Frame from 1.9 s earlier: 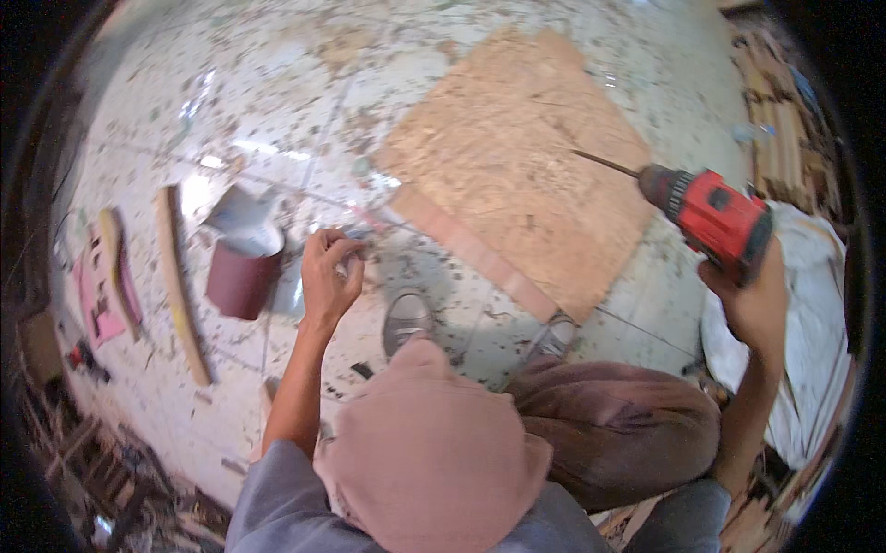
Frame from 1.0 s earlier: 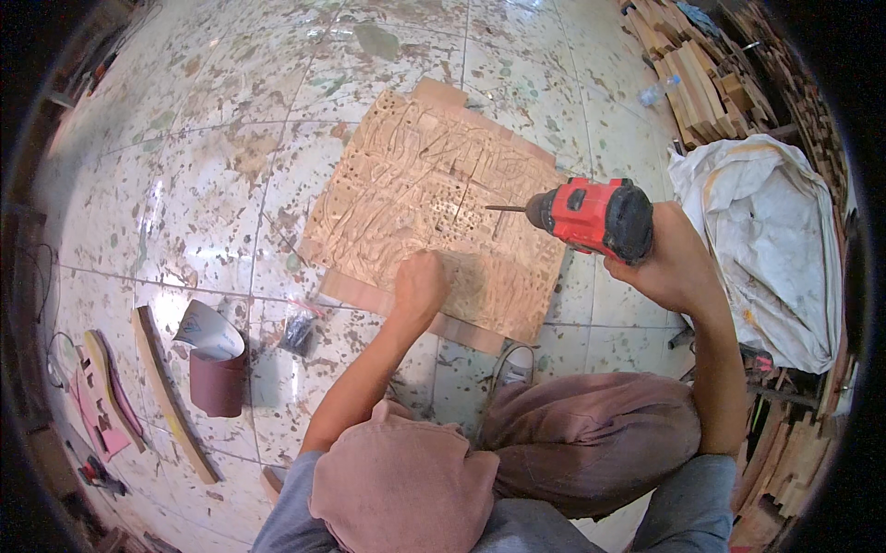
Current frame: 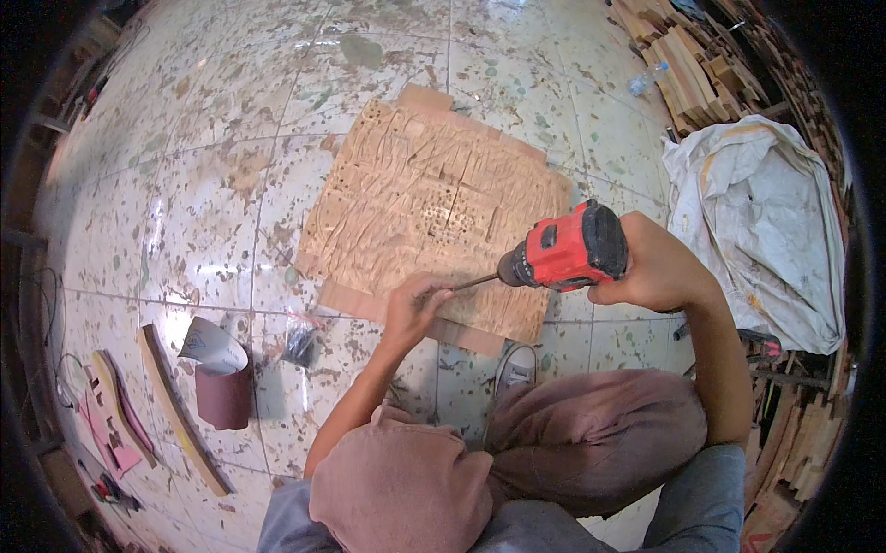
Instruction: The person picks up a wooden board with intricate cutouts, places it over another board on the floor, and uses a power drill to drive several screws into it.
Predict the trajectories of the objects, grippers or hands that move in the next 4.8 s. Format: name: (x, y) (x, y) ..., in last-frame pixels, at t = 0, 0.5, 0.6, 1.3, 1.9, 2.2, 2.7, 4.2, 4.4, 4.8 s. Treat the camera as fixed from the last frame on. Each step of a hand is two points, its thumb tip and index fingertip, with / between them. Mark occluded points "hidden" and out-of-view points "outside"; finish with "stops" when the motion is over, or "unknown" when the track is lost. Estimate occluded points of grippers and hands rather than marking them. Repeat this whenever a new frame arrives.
red and black cordless drill: (568, 249) (573, 249) (573, 250) (561, 233) (496, 135) (493, 136) (493, 135) (499, 135) (524, 163) (500, 173)
small dark screw: (446, 290) (447, 292) (448, 294) (445, 280) (439, 210) (441, 209) (445, 211) hidden (438, 211) (438, 211)
left hand: (449, 295)/(448, 286) (451, 295)/(451, 287) (451, 295)/(451, 288) (448, 282)/(450, 276) (434, 213)/(438, 204) (435, 211)/(440, 202) (439, 211)/(443, 203) (514, 130)/(505, 103) (519, 147)/(510, 122) (537, 160)/(524, 131)
right hand: (598, 295)/(596, 265) (602, 297)/(599, 269) (604, 298)/(601, 269) (590, 275)/(588, 246) (529, 187)/(537, 170) (525, 182)/(531, 168) (523, 182)/(531, 169) (519, 176)/(514, 163) (524, 183)/(518, 166) (531, 198)/(521, 179)

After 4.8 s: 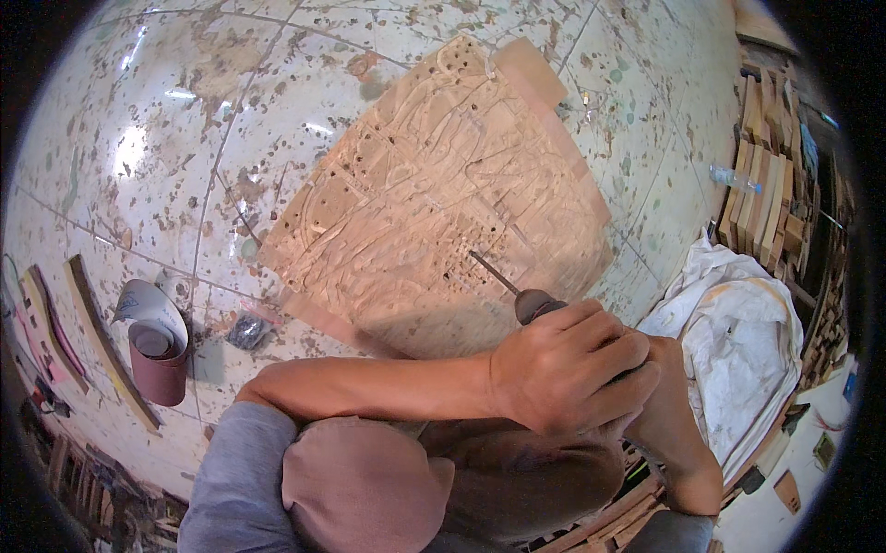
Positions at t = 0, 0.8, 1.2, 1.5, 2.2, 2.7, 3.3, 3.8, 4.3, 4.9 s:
red and black cordless drill: (581, 339) (585, 334) (577, 336) (649, 355) (599, 385) (594, 378) (588, 377) stops
left hand: (625, 390)/(645, 366) (624, 386)/(640, 358) (532, 357)/(551, 281) (323, 220)/(286, 184) (321, 213)/(307, 178) (205, 271)/(200, 260) (283, 323)/(272, 305) (259, 326)/(259, 322) stops
right hand: (586, 392)/(592, 345) (584, 369)/(597, 330) (596, 361)/(595, 325) (615, 367)/(632, 344) (580, 388)/(591, 370) (580, 379)/(584, 364) (571, 377)/(577, 363) stops

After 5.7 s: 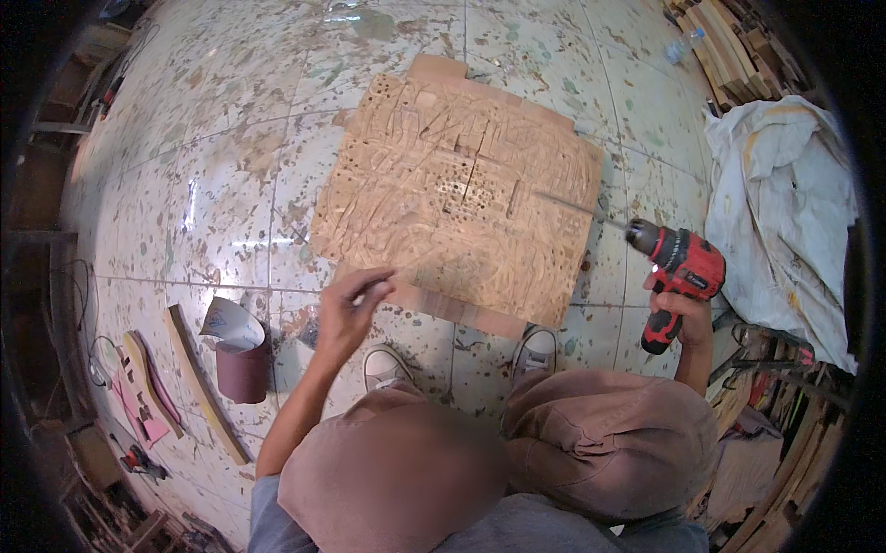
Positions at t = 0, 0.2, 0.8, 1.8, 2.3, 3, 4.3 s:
red and black cordless drill: (684, 265) (654, 272) (634, 278) (496, 116) (476, 109) (477, 117) (491, 131)
small dark screw: (390, 275) (442, 269) (451, 275) (461, 197) stops
left hand: (381, 287)/(384, 275) (435, 275)/(436, 268) (453, 281)/(451, 273) (450, 201)/(458, 193) (444, 198)/(453, 191) (439, 198)/(450, 188) (423, 195)/(426, 183)
right hand: (661, 301)/(657, 267) (638, 314)/(631, 275) (623, 323)/(619, 283) (541, 170)/(554, 146) (522, 161)/(535, 131) (522, 165)/(537, 147) (529, 164)/(529, 145)

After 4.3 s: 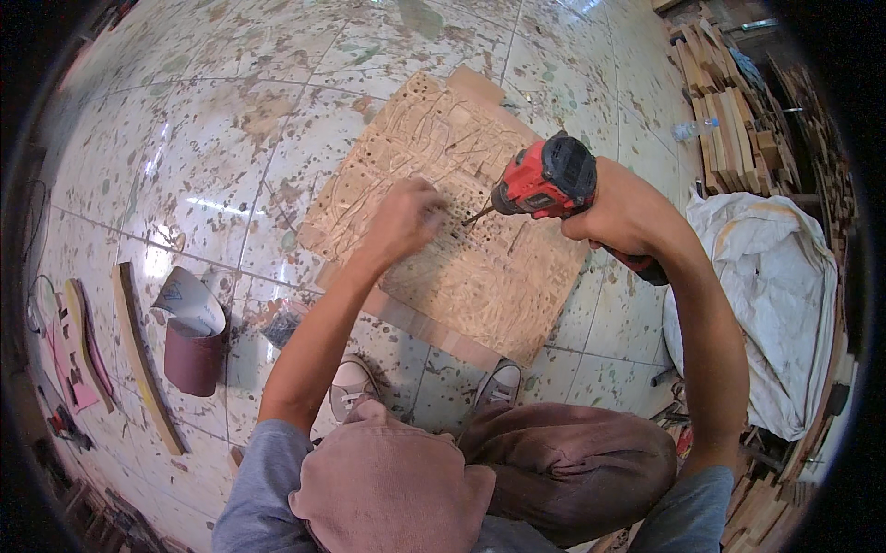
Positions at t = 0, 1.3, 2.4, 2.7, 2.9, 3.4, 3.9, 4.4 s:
red and black cordless drill: (547, 181) (543, 161) (534, 162) (531, 166) (532, 169) (523, 164) (540, 180) (651, 238)
left hand: (435, 212)/(440, 200) (452, 198)/(455, 196) (552, 150)/(566, 130) (551, 155)/(562, 135) (552, 160)/(560, 145) (540, 147)/(547, 129) (563, 180)/(562, 155) (339, 205)/(313, 201)
right hand: (575, 226)/(574, 205) (575, 209)/(578, 190) (556, 194)/(545, 171) (560, 198)/(541, 167) (560, 197)/(540, 164) (557, 196)/(556, 176) (563, 198)/(560, 176) (644, 275)/(643, 251)

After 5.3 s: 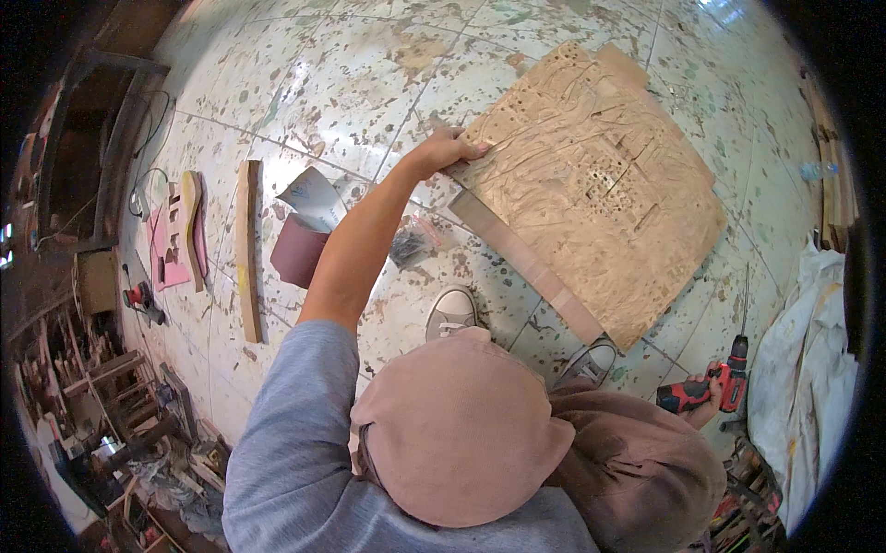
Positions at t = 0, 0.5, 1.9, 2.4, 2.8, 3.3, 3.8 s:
red and black cordless drill: (723, 383) (694, 279) (452, 262) stops
carved wooden board with attached backing: (595, 191) (589, 188) (606, 189) (612, 188) (675, 206) (669, 230) (625, 204)
small plastic bag of screws: (410, 246) (408, 240) hidden hidden hidden (356, 230) (356, 230)
left hand: (490, 148)/(478, 148) (421, 234)/(409, 220) (525, 80)/(509, 99) (524, 74)/(506, 94) (536, 102)/(540, 122) (550, 131)/(551, 148) (530, 120)/(513, 140)
right hand: (714, 381)/(718, 366) (678, 330)/(682, 283) (716, 263)/(712, 276) (707, 252)/(701, 258) (805, 257)/(801, 269) (801, 268)/(797, 284) (734, 242)/(725, 244)

